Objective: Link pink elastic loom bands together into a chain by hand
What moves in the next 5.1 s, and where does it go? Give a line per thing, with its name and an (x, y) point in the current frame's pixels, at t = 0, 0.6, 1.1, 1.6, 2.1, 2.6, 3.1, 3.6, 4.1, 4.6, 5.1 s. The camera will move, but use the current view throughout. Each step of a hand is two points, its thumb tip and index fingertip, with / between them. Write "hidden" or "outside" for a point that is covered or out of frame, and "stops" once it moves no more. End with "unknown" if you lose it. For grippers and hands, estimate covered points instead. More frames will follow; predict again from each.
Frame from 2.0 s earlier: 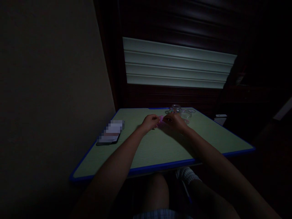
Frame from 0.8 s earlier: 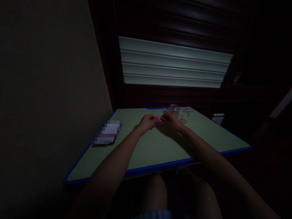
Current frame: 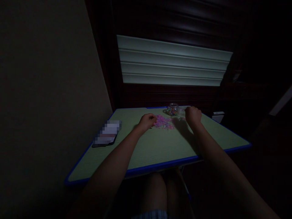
right hand: (187, 110)/(188, 111) (173, 113)/(172, 113) (163, 123)/(159, 122) (160, 126)/(156, 125) (162, 124)/(159, 124) (164, 120)/(163, 123) (162, 121)/(160, 122) (162, 115)/(163, 120) (161, 117)/(161, 123) (161, 120)/(162, 124) (163, 119)/(161, 119)

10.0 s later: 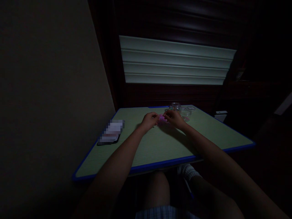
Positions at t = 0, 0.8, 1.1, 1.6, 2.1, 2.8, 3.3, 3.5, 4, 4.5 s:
left hand: (160, 116)/(160, 119) (159, 121)/(157, 121) stops
right hand: (164, 115)/(163, 117) (186, 106)/(184, 107) (191, 107)/(190, 108) (185, 108)/(184, 108) (173, 119)/(171, 119) (167, 123)/(162, 122) (165, 125)/(164, 125) (165, 125)/(164, 125) (167, 123)/(165, 123) (165, 124)/(163, 124)

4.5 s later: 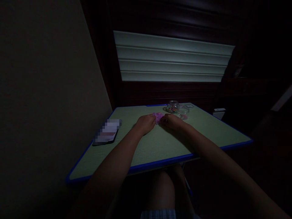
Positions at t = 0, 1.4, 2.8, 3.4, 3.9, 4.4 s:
left hand: (156, 121)/(154, 122) (158, 118)/(158, 118) (157, 116)/(157, 116) (157, 117)/(157, 117) (157, 115)/(158, 118) (159, 114)/(158, 117)
right hand: (163, 123)/(161, 122) (163, 117)/(160, 117) (163, 109)/(162, 114) (162, 112)/(163, 116) (162, 113)/(162, 115) (161, 115)/(160, 116)

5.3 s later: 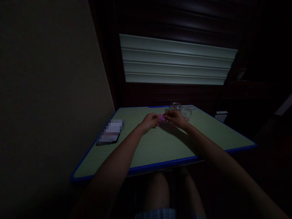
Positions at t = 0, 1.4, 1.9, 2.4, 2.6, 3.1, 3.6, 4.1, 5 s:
right hand: (164, 117)/(163, 118) (164, 115)/(166, 122) (164, 117)/(167, 123) (164, 117)/(166, 120) (164, 117)/(165, 119) (164, 117)/(163, 119) (164, 116)/(164, 119) (165, 116)/(165, 118) (180, 108)/(178, 109)

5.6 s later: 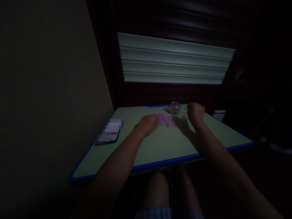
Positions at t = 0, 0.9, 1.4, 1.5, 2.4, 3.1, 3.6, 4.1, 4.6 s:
right hand: (190, 106)/(190, 107) (168, 121)/(165, 121) (163, 129)/(163, 127) (163, 129)/(163, 128) (164, 127)/(162, 128) (168, 118)/(165, 119) (166, 118)/(164, 118) (165, 118)/(164, 118) (163, 118)/(163, 120)

